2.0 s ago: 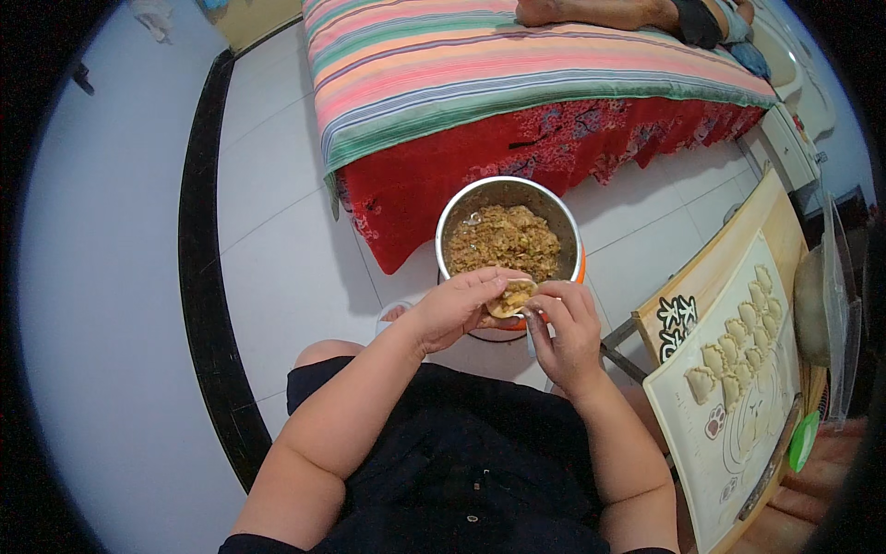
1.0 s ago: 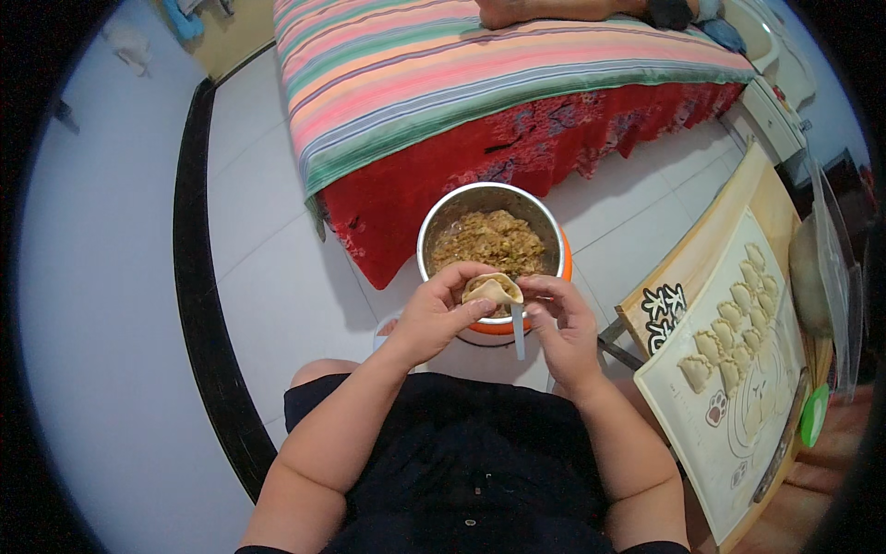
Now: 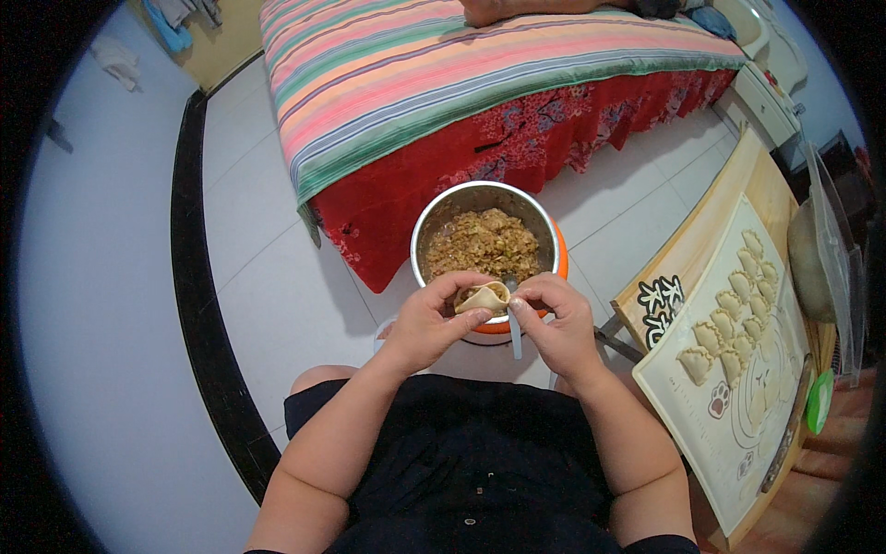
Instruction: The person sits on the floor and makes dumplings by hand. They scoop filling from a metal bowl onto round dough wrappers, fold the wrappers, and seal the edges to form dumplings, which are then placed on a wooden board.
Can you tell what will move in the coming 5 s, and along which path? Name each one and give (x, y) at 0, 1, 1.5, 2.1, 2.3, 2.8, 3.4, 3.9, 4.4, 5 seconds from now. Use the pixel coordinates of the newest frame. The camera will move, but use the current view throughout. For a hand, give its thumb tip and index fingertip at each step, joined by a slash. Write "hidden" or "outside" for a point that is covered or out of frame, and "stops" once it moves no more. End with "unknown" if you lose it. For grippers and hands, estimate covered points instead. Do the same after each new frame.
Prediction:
hand-folded dumpling: (483, 298) (480, 300) (485, 305) (486, 305) (481, 307) (491, 307) (492, 301) (497, 294) (488, 275) (494, 285)
left hand: (486, 316)/(486, 278) (487, 314)/(488, 283) (489, 320)/(492, 287) (490, 323)/(492, 286) (491, 323)/(489, 285) (492, 320)/(491, 300) (493, 321)/(492, 296) (498, 313)/(475, 240) (491, 296)/(492, 265) (498, 309)/(501, 277)
right hand: (515, 305)/(513, 294) (509, 314)/(510, 295) (514, 312)/(514, 303) (515, 309)/(515, 291) (512, 313)/(514, 300) (521, 307)/(519, 284) (520, 311)/(518, 293) (517, 298)/(523, 290) (506, 294)/(513, 267) (515, 302)/(514, 287)

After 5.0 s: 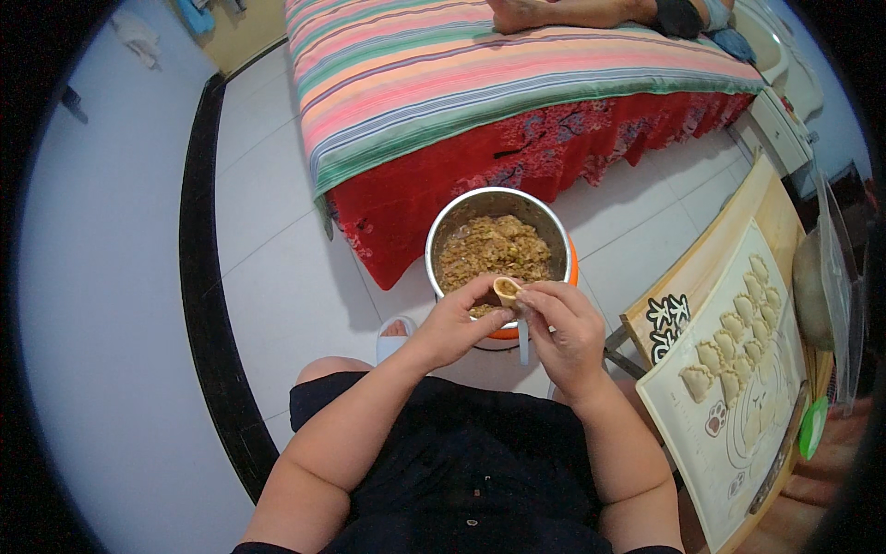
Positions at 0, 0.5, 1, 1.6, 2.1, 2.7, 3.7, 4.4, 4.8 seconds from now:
hand-folded dumpling: (508, 291) (507, 292) (508, 299) (518, 305) (513, 300) (512, 311) stops
left hand: (510, 314)/(515, 283) (510, 310)/(517, 283) (509, 317)/(517, 290) (514, 316)/(525, 298) (509, 310)/(519, 287) (510, 312)/(519, 290) (501, 299)/(514, 284) (498, 294)/(512, 279) (507, 307)/(513, 281)
right hand: (528, 309)/(529, 294) (526, 308)/(533, 282) (522, 311)/(520, 296) (534, 312)/(535, 296) (527, 308)/(525, 288) (527, 305)/(528, 283) (517, 301)/(521, 267) stops

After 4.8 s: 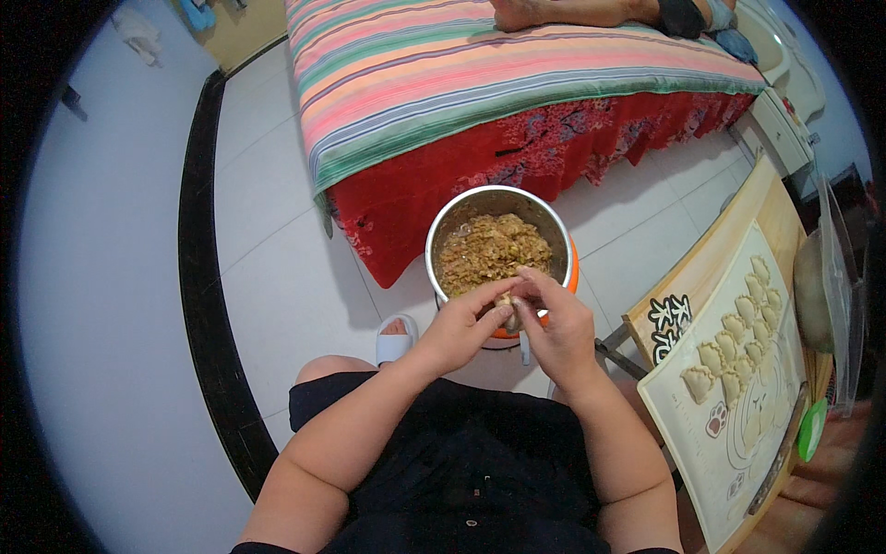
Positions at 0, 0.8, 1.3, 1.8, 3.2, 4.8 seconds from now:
hand-folded dumpling: (508, 312) (503, 298) (503, 298) (500, 300) (563, 378) (718, 416)
left hand: (509, 306)/(515, 280) (510, 306)/(515, 276) (510, 308)/(515, 275) (510, 309)/(515, 278) (549, 315)/(571, 309) (716, 355)/(714, 358)
right hand: (523, 302)/(527, 266) (526, 302)/(531, 265) (522, 300)/(531, 270) (524, 301)/(532, 265) (571, 390)/(573, 362) (794, 417)/(801, 408)

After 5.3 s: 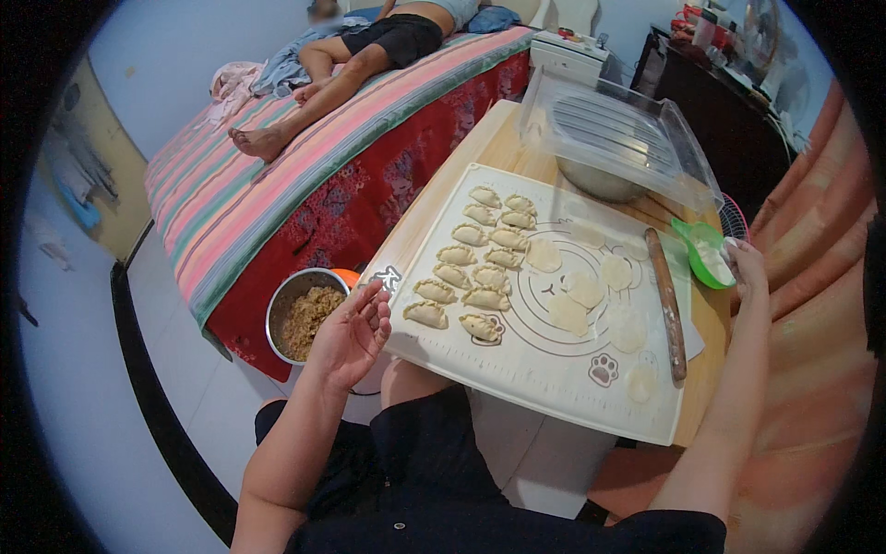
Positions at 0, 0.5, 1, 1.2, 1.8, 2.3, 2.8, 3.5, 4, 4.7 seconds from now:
round dough wrapper: (586, 288) (586, 288) (586, 288) (586, 288) (586, 288) (586, 288) (586, 288) (586, 288) (583, 286) (511, 260)
left hand: (361, 288)/(378, 282) (356, 307)/(373, 302) (361, 298)/(396, 298) (377, 281)/(408, 282) (417, 262)/(436, 263) (432, 227)/(437, 215) (508, 266)/(518, 272) (557, 345)/(572, 324) (541, 347)/(556, 324) (478, 258)/(500, 257)
right hand: (726, 242)/(722, 237) (585, 312)/(582, 302) (549, 311)/(545, 301) (515, 308)/(510, 297) (446, 255)/(439, 249) (549, 304)/(542, 293) (567, 342)/(564, 326) (631, 381)/(630, 363) (591, 287)/(587, 264) (532, 251)/(528, 238)

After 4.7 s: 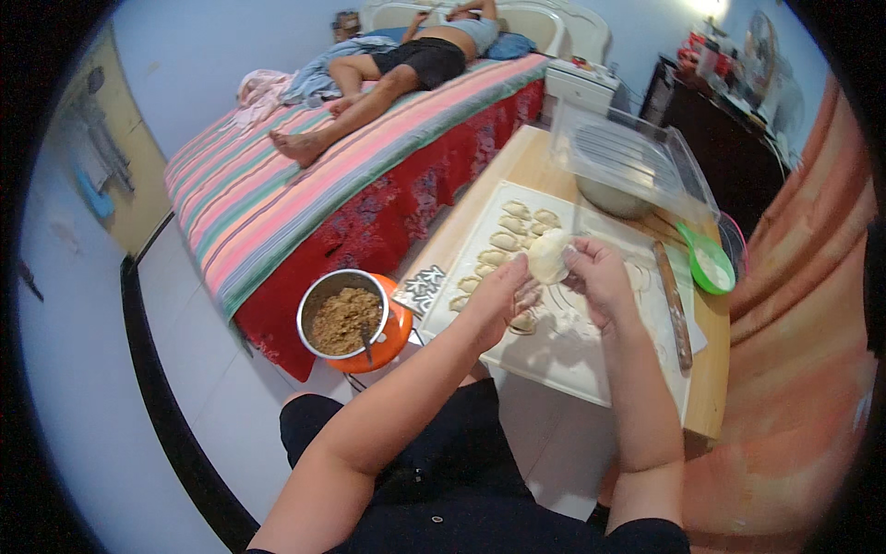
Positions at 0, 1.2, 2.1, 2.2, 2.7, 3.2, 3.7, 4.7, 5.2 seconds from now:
round dough wrapper: (550, 256) (335, 319) (297, 313) stops
flat metal filling spatula: (367, 345) (367, 345) (358, 330) (356, 328) (362, 322) (350, 328) (342, 344) (345, 346) (362, 328)
left hand: (520, 256)/(536, 258) (324, 306)/(338, 304) (283, 311)/(300, 305) (282, 311)/(298, 304) (284, 312)/(298, 304) (284, 310)/(300, 304) stops
right hand: (564, 252)/(559, 242) (347, 304)/(344, 309) (383, 349)/(367, 345) (379, 343)/(366, 337) (375, 326)/(373, 320) (369, 332)/(365, 325) (362, 348)/(357, 343) (367, 348)/(363, 342) (388, 314)/(383, 320)

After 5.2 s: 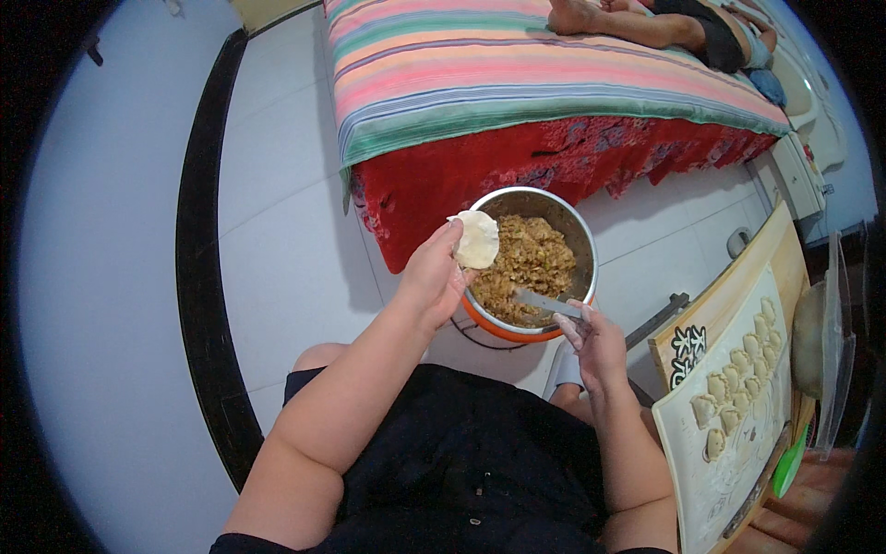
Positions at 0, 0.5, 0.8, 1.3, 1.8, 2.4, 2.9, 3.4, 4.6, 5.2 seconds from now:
round dough wrapper: (475, 240) (499, 262) (497, 259) (484, 248) (482, 248) (480, 247) (471, 243) stops
flat metal filling spatula: (550, 303) (543, 284) (544, 284) (545, 312) (517, 323) (531, 312) (555, 286) (563, 281) (523, 330) (516, 316)
left hand: (452, 219)/(475, 219) (472, 237)/(502, 240) (469, 234)/(503, 237) (464, 225)/(490, 226) (462, 225)/(489, 226) (459, 223)/(486, 227) (447, 220)/(473, 223) stops
right hand: (588, 306)/(570, 301) (581, 319)/(571, 303) (566, 335)/(562, 315) (566, 318)/(561, 310) (535, 343)/(531, 330) (567, 307)/(551, 309) (597, 296)/(578, 293) (586, 298)/(580, 284) (540, 332)/(533, 320) (534, 331)/(529, 316)

